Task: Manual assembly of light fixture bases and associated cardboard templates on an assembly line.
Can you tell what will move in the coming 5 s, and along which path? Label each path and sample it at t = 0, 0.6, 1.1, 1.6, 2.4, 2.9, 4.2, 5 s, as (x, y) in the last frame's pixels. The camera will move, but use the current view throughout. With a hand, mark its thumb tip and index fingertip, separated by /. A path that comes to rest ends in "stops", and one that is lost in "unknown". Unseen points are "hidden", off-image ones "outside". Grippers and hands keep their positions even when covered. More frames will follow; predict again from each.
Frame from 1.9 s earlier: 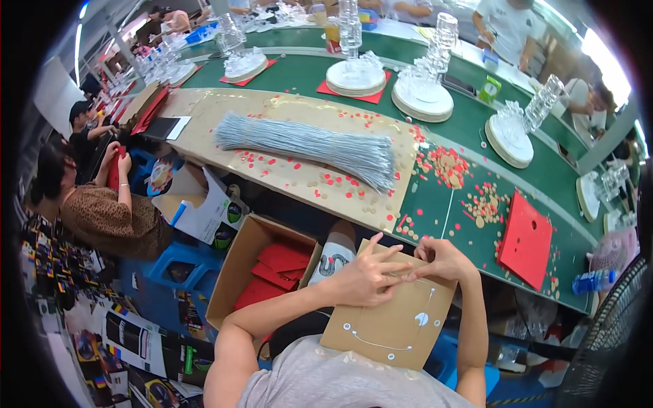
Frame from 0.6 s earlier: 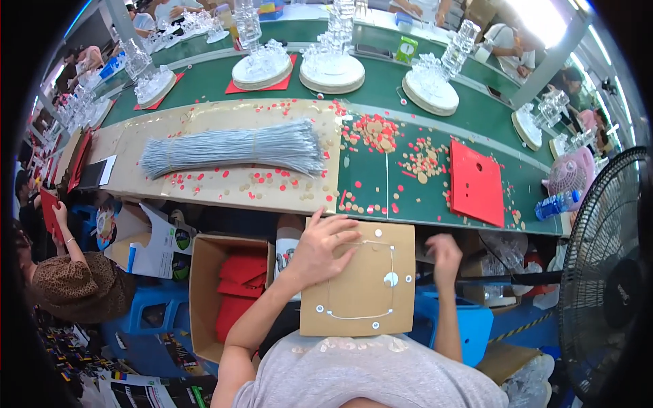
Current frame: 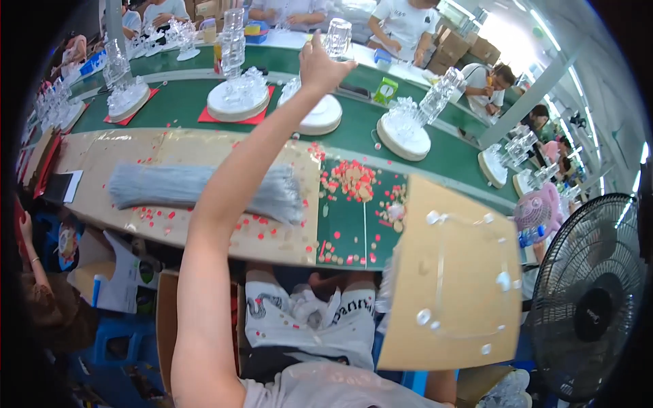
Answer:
clear crystal tower lamp with round white base: (388, 286) (421, 107) (326, 108) (246, 162) stops
square brown and red cardboard template: (454, 275) (384, 104) (316, 137) (286, 129) stops
clear crystal tower lamp with round white base: (315, 100) (301, 16) (83, 125) (293, 318) (345, 326) (333, 326) (319, 317) (334, 314)
square brown and red cardboard template: (447, 232) (447, 232) (447, 232) (447, 232) (447, 232) (447, 232) (447, 232) (469, 256)
left hand: (354, 68)/(314, 37) outside unknown
right hand: (425, 325)/(429, 311) (419, 110)/(414, 86) (303, 97)/(302, 94) (354, 287)/(336, 269) (385, 329)/(407, 301) (374, 325)/(397, 302) (404, 290)/(421, 282) (516, 303)/(512, 292)

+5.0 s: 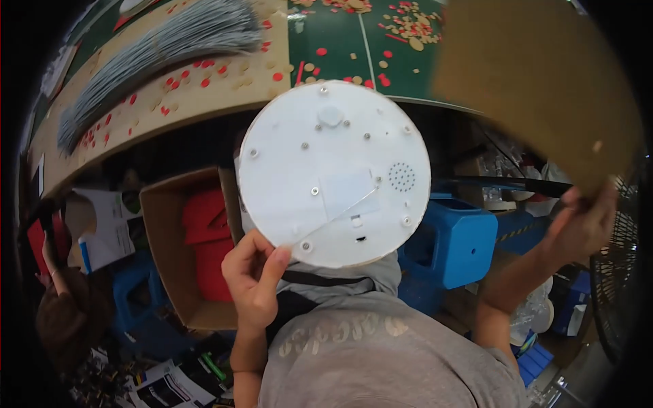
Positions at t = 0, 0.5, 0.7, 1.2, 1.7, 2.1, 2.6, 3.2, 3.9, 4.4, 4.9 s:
clear crystal tower lamp with round white base: (334, 173) (316, 132) hidden hidden hidden hidden hidden hidden hidden hidden hidden
square brown and red cardboard template: (536, 87) (327, 194) (334, 190) (327, 197) (331, 203) (326, 197) (318, 197) (317, 196) (315, 193) (316, 185) (342, 186)
thin silver twist-tie wire: hidden hidden hidden hidden hidden hidden hidden hidden hidden outside (319, 35)
left hand: (279, 247)/(271, 264) (263, 261)/(269, 238) (269, 253)/(279, 246) (274, 245)/(254, 207) (280, 208)/(249, 145) (266, 201)/(251, 141) (346, 264)/(322, 193) (350, 261)/(322, 186) (335, 263)/(305, 191) (336, 270)/(327, 208) (349, 283)/(341, 198)
right hand: (599, 183)/(593, 164) (427, 216)/(434, 176) (424, 224)/(430, 184) (404, 238)/(417, 190) (406, 209)/(390, 167) (391, 203)/(372, 168) (369, 75)/(369, 66) (232, 8)/(238, 7) (209, 18)/(214, 12) outside (469, 199)/(454, 190)

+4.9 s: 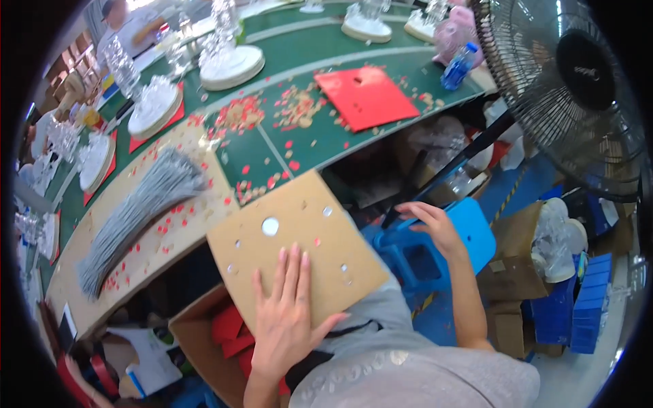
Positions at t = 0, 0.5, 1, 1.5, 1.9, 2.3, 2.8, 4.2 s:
square brown and red cardboard template: (296, 253) (286, 270) (286, 262) stops
thin silver twist-tie wire: (237, 158) (248, 192) (494, 165) (442, 196) (435, 191) (428, 206) (401, 235) (361, 237)
left hand: (341, 317)/(297, 261) (340, 335)/(292, 277) (341, 327)/(328, 274) (337, 328)/(336, 283) (339, 327)/(342, 278) (338, 324)/(342, 278) (340, 326)/(342, 280) (290, 316)/(270, 308)
right hand: (413, 204)/(400, 206) (355, 181)/(342, 173) (587, 213)/(587, 205) (375, 258)/(357, 258) (380, 263)/(353, 258) (381, 269)/(351, 259) (386, 264)/(358, 256) (322, 289)/(293, 289)

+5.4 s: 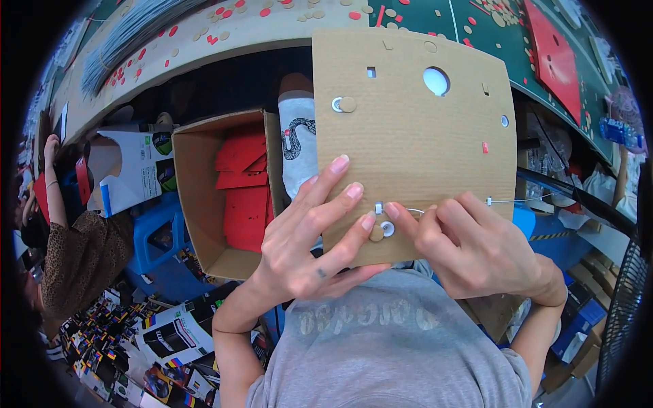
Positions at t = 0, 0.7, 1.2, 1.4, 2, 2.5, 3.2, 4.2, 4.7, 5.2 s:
square brown and red cardboard template: (416, 148) (421, 152) (421, 151) (419, 151) (414, 159) (420, 158) (420, 172) (415, 173) (410, 171) (408, 168)
thin silver twist-tie wire: (495, 201) (504, 209) (502, 203) (504, 206) (504, 206) (498, 212) (501, 227) (512, 227) stops
left hand: (379, 266)/(378, 222) (387, 267)/(382, 221) (393, 273)/(363, 210) (374, 243)/(357, 191) (361, 236)/(343, 233) (362, 188)/(362, 152) (416, 257)/(441, 202) (422, 223)/(451, 156) (424, 224)/(449, 158) (423, 224)/(447, 160)
right hand: (440, 239)/(392, 205) (432, 235)/(409, 206) (427, 241)/(406, 210) (422, 237)/(406, 215) (400, 246)/(397, 220) (397, 254)/(402, 220) (617, 148)/(614, 118) (499, 178)/(483, 140) (498, 188)/(484, 143) (500, 193)/(485, 147)

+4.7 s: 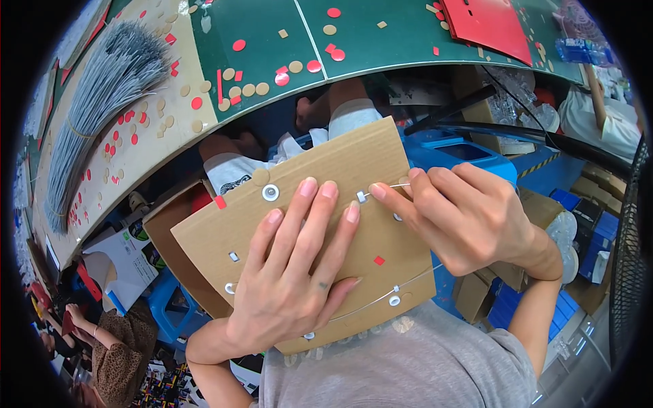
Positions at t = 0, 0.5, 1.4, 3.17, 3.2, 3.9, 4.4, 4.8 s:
square brown and red cardboard template: (311, 240) (309, 237) (313, 239) (320, 257) (321, 256) (328, 245) stops
thin silver twist-tie wire: (437, 267) (435, 265) (435, 267) (442, 262) (444, 260) (449, 248) stops
left hand: (346, 279)/(348, 212) (344, 280)/(347, 214) (344, 283)/(351, 220) (247, 231)/(192, 172) (247, 230)/(192, 171) (256, 221)/(207, 154) stops
right hand: (425, 212)/(381, 181) (429, 217)/(388, 183) (425, 223)/(390, 187) (327, 236)/(268, 224) (328, 235)/(268, 223) (337, 220)/(269, 212) (328, 220)/(264, 207) (329, 214)/(269, 206)

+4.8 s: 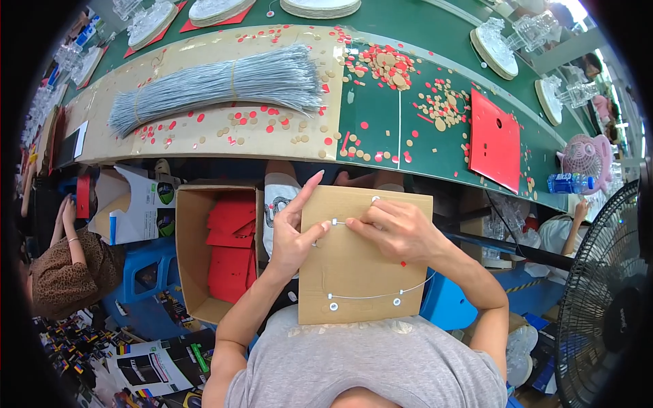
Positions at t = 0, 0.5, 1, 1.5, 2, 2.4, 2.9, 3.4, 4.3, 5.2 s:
square brown and red cardboard template: (364, 255) (365, 256) (356, 245) (354, 241) (356, 239) (356, 239) (364, 245) (374, 246) (363, 266) (361, 259)
thin silver twist-tie wire: (434, 273) (430, 277) (424, 252) (410, 245) (411, 239) (410, 243) (402, 246) (403, 280) (383, 297) hidden
left hand: (327, 226)/(320, 172) (327, 229)/(318, 172) (303, 219)/(306, 201) (294, 225)/(290, 228) (302, 210)/(308, 210) (302, 215)/(308, 222) (313, 221)/(311, 221) (321, 236)/(312, 218) (333, 237)/(327, 223) (341, 258)/(352, 249)
right hand: (371, 239)/(348, 217) (369, 240)/(352, 219) (408, 250)/(429, 228) (392, 260)/(411, 234) (398, 260)/(411, 242) (393, 264)/(407, 243) (399, 262)/(418, 240) (332, 246)/(327, 197) (358, 242)/(356, 229) (376, 245)/(370, 235)

